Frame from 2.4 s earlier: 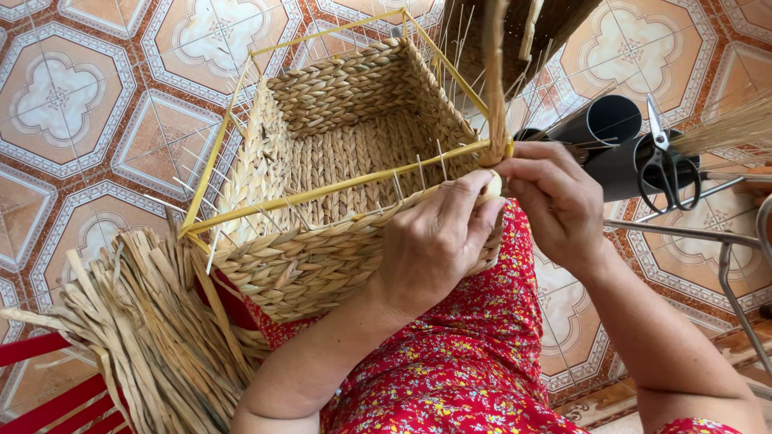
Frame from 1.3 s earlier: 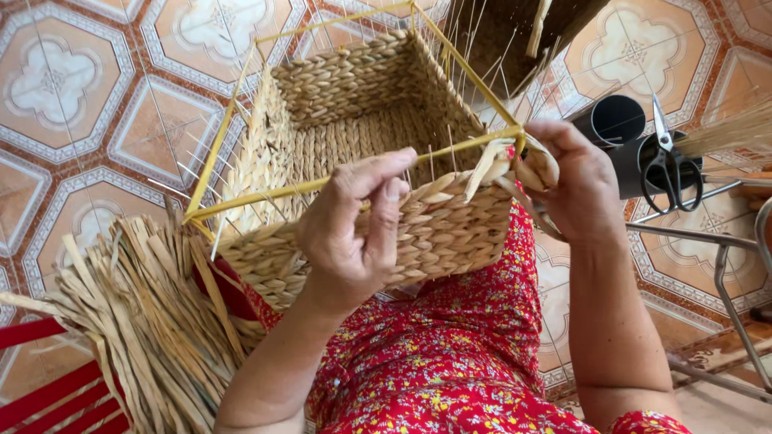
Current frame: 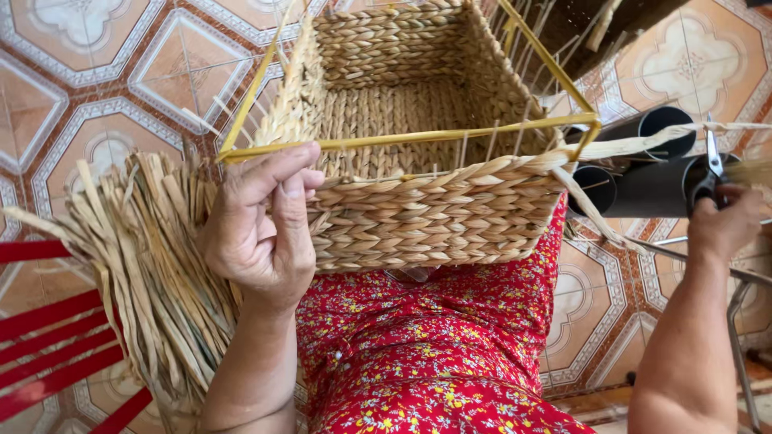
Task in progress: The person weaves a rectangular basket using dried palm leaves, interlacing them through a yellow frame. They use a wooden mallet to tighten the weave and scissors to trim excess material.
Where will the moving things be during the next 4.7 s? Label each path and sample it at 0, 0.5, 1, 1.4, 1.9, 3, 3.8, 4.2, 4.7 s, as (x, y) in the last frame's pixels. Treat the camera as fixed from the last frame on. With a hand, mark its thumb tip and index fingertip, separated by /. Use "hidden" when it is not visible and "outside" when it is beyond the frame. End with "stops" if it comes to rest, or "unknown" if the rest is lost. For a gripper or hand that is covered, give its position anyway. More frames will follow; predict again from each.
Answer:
woven basket with yellow frame: (404, 139) (375, 144) (362, 149) (358, 145) (359, 149) (387, 130) (361, 153) (363, 146) (372, 146)
black-handled scissors: (713, 178) (734, 299) (479, 223) (451, 216) (439, 217) (499, 191) (363, 239) (305, 238) (327, 231)
left hand: (290, 168)/(294, 155) (345, 182)/(349, 172) (371, 190)/(378, 177) (373, 196)/(380, 183) (372, 196)/(379, 183) (473, 160)/(467, 145) (340, 162)/(324, 130) (356, 178)/(340, 173) (342, 153)/(332, 154)
right hand: (713, 206)/(725, 194) (700, 249)/(732, 217) (524, 257)/(525, 183) (512, 253)/(509, 176) (508, 255)/(508, 180) (536, 235)/(549, 160) (490, 251)/(483, 179) (474, 243)/(466, 172) (464, 244)/(445, 171)

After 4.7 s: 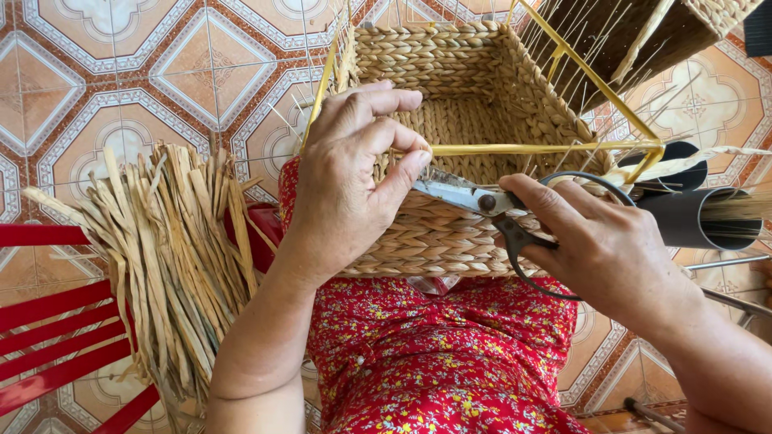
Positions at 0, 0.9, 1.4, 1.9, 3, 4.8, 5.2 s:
woven basket with yellow frame: (452, 147) (478, 151) (452, 148) (441, 150) (451, 141) (406, 156) (406, 156)
black-handled scissors: (501, 210) (765, 211) (717, 207) (717, 207) (717, 207) hidden hidden
left hand: (421, 151)/(412, 151) (391, 212)/(395, 206) (392, 213)/(403, 193) (385, 205)/(397, 182) (461, 203)/(479, 163) (119, 178)/(121, 171) (140, 193)/(141, 197)
right hand: (516, 249)/(511, 178) (716, 223)/(749, 210) (715, 232)/(749, 219) (445, 257)/(430, 192) (485, 252)/(491, 193) unknown

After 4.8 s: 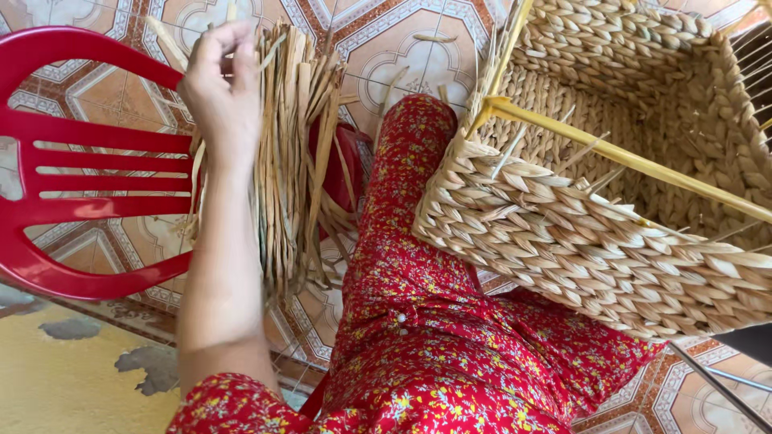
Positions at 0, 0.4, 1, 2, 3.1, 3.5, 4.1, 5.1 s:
black-handled scissors: hidden hidden (733, 322) (699, 267) (700, 264) (700, 268) (692, 293) (585, 332)
long flat tan leaf strip: hidden hidden hidden hidden hidden (269, 107) (292, 123) (580, 219)
left hand: (250, 49)/(254, 43) (245, 73)/(244, 77) (241, 85)/(236, 93) (273, 116)/(266, 110) (286, 118)/(282, 124) (272, 106)/(273, 113) (284, 67)/(291, 72) (546, 274)/(546, 267)

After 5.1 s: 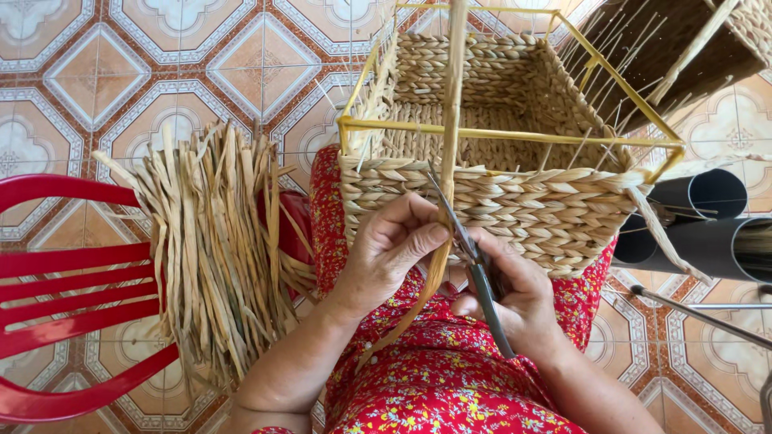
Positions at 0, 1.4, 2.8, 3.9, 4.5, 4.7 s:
black-handled scissors: (473, 259) (742, 245) (754, 251) stops
long flat tan leaf strip: (449, 181) (445, 211) (630, 160) (653, 193) (608, 215) (673, 214)
left hand: (441, 230)/(443, 227) (309, 225)/(315, 208) (542, 269)/(513, 278) (515, 318)/(481, 322) (478, 311)/(452, 320) (483, 304)/(466, 298)
right hand: (456, 309)/(470, 234) (722, 259)/(764, 250) (560, 236)/(536, 238) (696, 166)/(666, 176) outside (574, 299)/(593, 244)

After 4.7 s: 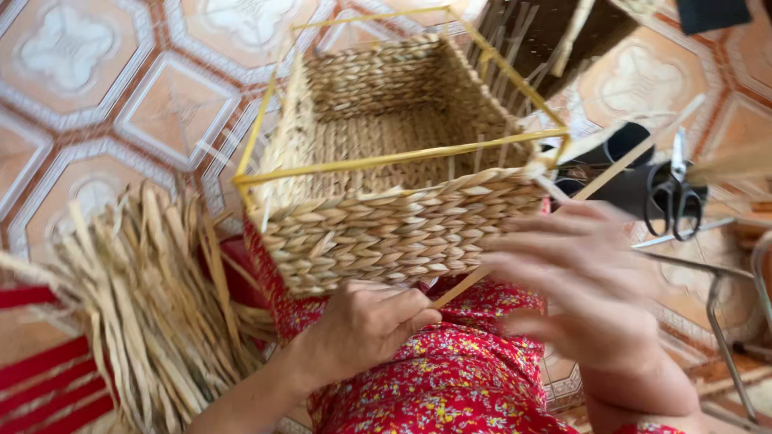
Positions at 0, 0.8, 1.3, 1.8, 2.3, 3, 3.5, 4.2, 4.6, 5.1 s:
long flat tan leaf strip: (585, 193) (474, 282) (456, 280) (530, 306) (529, 265) (563, 267) (593, 241) (566, 261) (620, 265) (452, 225)
left hand: (430, 321)/(414, 318) (413, 292)/(403, 281) (366, 299)/(386, 290) (381, 321)/(406, 314) (428, 341)/(450, 331) (499, 353)/(496, 302) (505, 327)/(484, 312) (489, 325)/(463, 330) (447, 320)/(451, 310) (352, 211)/(353, 190)
right hand: (505, 306)/(510, 249) (447, 294)/(454, 290) (492, 283)/(487, 263) (618, 282)/(611, 258) (574, 262)/(529, 261) (565, 261)/(543, 254) (558, 253)/(534, 256) (650, 213)/(618, 215) (709, 220)/(690, 240) (466, 238)/(468, 232)

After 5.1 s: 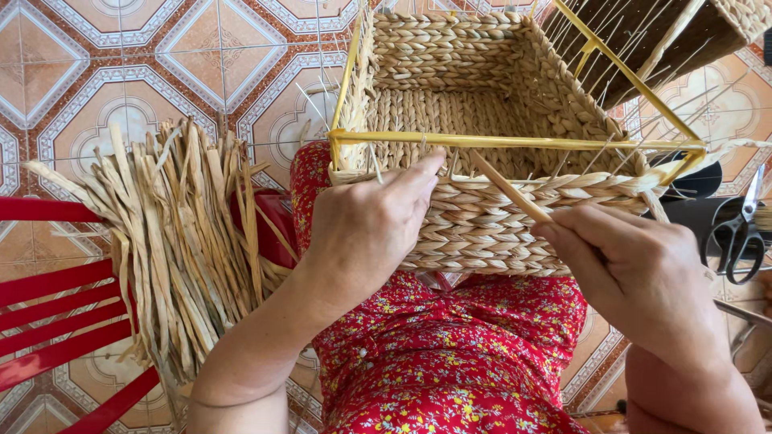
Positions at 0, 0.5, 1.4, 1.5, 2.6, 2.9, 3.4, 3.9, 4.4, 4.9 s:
long flat tan leaf strip: (537, 215) (512, 201) (482, 203) (478, 203) (589, 204) (546, 320) (509, 277) (528, 215) (543, 105) (540, 113)
left hand: (433, 181)/(438, 159) (432, 164)/(437, 157) (445, 201)/(456, 183) (444, 197)/(458, 177) (460, 183)/(466, 167) (451, 186)/(463, 169) (450, 194)/(461, 170) (453, 190)/(462, 172) (454, 179)/(460, 162) (442, 197)/(453, 184)
right hand: (551, 231)/(554, 225) (520, 208)/(517, 196) (491, 221)/(499, 212) (490, 224)/(496, 215) (576, 255)/(571, 224) (529, 251)/(537, 220) (492, 185)/(492, 167) (504, 155)/(502, 127) (542, 14)/(551, 9) (522, 71)/(507, 80)

